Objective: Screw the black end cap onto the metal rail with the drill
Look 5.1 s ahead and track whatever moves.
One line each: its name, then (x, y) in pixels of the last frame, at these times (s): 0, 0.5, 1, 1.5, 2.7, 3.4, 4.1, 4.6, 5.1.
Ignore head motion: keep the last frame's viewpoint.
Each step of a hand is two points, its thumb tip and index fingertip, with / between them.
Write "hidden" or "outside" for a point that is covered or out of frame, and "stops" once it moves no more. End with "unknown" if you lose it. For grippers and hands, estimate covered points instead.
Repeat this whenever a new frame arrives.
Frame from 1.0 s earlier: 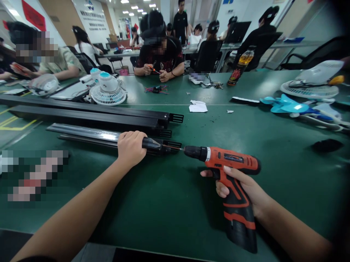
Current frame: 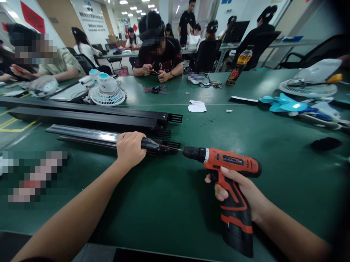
left hand: (142, 144)/(145, 140) (143, 144)/(145, 140) (144, 145)/(145, 140) (144, 145)/(145, 140) (135, 148)/(143, 144) (139, 147)/(142, 145) stops
right hand: (217, 166)/(207, 179) (216, 166)/(205, 177) (216, 166)/(206, 177) (221, 169)/(213, 179) (226, 167)/(208, 177) (222, 170)/(215, 184) (220, 171)/(207, 181) (214, 169)/(201, 174) (218, 173)/(204, 178)

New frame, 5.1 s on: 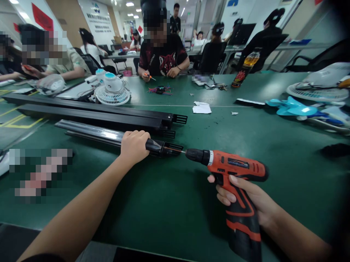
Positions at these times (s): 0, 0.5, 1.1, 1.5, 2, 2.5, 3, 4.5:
right hand: (225, 176)/(209, 180) (227, 174)/(219, 184) (228, 175)/(219, 185) (228, 175)/(216, 184) (229, 174)/(214, 183) (221, 170)/(209, 182) (222, 170)/(208, 180) (226, 170)/(214, 179)

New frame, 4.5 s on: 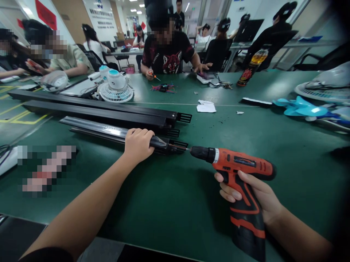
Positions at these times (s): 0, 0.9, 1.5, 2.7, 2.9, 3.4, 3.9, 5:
right hand: (233, 170)/(220, 179) (237, 179)/(222, 185) (235, 177)/(221, 183) (235, 176)/(221, 183) (235, 177)/(220, 182) (234, 174)/(223, 184) stops

